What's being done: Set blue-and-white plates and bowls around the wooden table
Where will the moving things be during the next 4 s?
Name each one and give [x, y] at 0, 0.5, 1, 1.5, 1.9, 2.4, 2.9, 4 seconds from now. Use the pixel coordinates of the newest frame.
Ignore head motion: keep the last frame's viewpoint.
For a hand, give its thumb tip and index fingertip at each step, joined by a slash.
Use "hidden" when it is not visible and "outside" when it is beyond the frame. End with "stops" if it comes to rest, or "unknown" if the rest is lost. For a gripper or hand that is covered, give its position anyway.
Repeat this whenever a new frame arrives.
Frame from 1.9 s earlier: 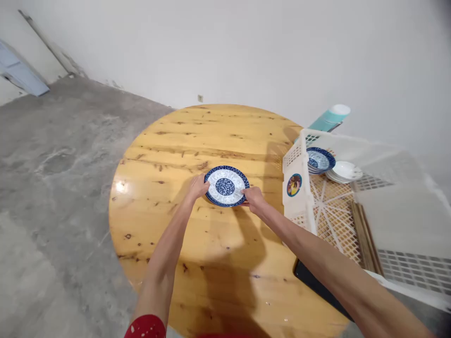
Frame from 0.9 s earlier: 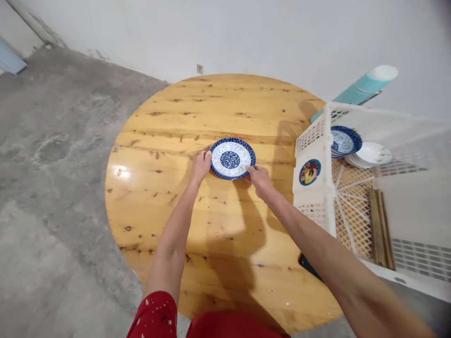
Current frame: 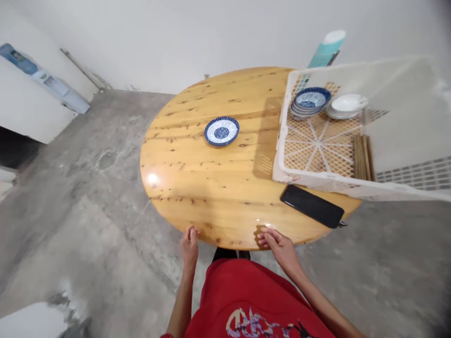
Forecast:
blue-and-white plate: hidden hidden hidden hidden hidden [220, 129] [222, 130] [209, 178]
left hand: [191, 230]/[196, 227] [211, 250]/[216, 247] [172, 237]/[177, 234] [155, 213]/[161, 213] [163, 211]/[168, 213] [182, 172]/[186, 175] unknown
right hand: [261, 233]/[261, 232] [277, 262]/[275, 257] [234, 243]/[237, 240] [209, 215]/[213, 219] [235, 157]/[234, 160] unknown

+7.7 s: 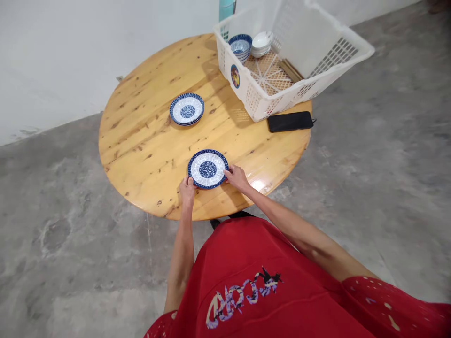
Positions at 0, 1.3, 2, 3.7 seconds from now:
right hand: [224, 171]/[226, 173] [238, 186]/[241, 188] [223, 175]/[226, 178] [191, 122]/[195, 120]

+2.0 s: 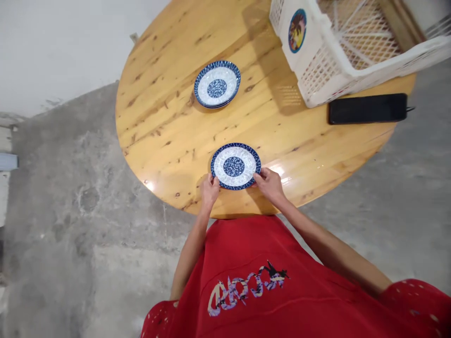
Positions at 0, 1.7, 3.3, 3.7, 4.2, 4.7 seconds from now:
blue-and-white plate: hidden [198, 95] [149, 144] stops
left hand: [216, 177]/[217, 181] [174, 104]/[177, 113] [145, 142]/[146, 140] [141, 146]/[144, 148] [134, 196]/[136, 197] [153, 218]/[154, 219]
right hand: [252, 173]/[254, 176] [219, 103]/[224, 100] [169, 156]/[170, 154] [175, 167]/[178, 165] [193, 196]/[195, 195] [178, 217]/[178, 216]

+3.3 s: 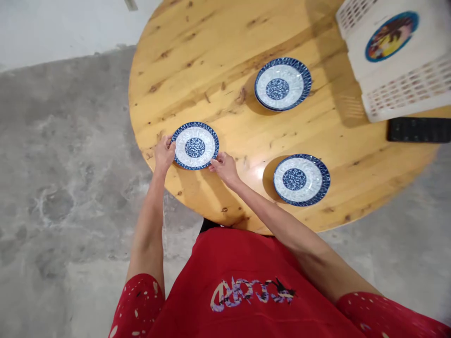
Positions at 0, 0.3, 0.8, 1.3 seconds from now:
left hand: [174, 142]/[174, 139] [170, 147]/[171, 148] [158, 211]/[159, 213] [182, 237]/[182, 237]
right hand: [210, 161]/[212, 159] [223, 176]/[224, 173] [250, 212]/[249, 211] [232, 239]/[230, 237]

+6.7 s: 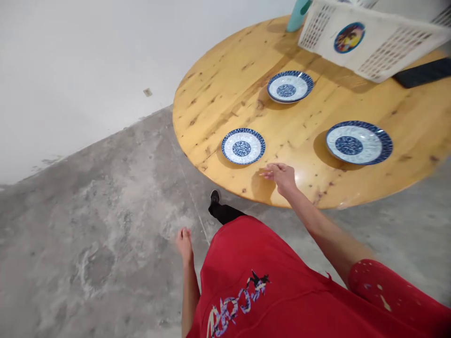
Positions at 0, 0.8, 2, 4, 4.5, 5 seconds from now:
blue-and-white plate: [243, 146] [242, 142] [245, 142] [238, 138] stops
blue-and-white plate: hidden hidden hidden [280, 68] [279, 76] [214, 78]
left hand: [187, 222]/[193, 227] [227, 144]/[222, 150] [227, 141]/[221, 145] [269, 84]/[272, 85] unknown
right hand: [269, 167]/[269, 167] [260, 152]/[254, 157] unknown

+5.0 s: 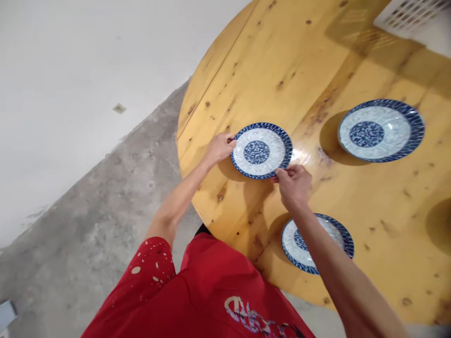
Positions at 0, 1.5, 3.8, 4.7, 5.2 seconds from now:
blue-and-white plate: [260, 151] [217, 136] [217, 136] [229, 126] [233, 121]
left hand: [234, 142]/[233, 147] [176, 140]/[182, 143] [142, 158]/[145, 162] [214, 113]/[206, 118] [223, 111]/[211, 114]

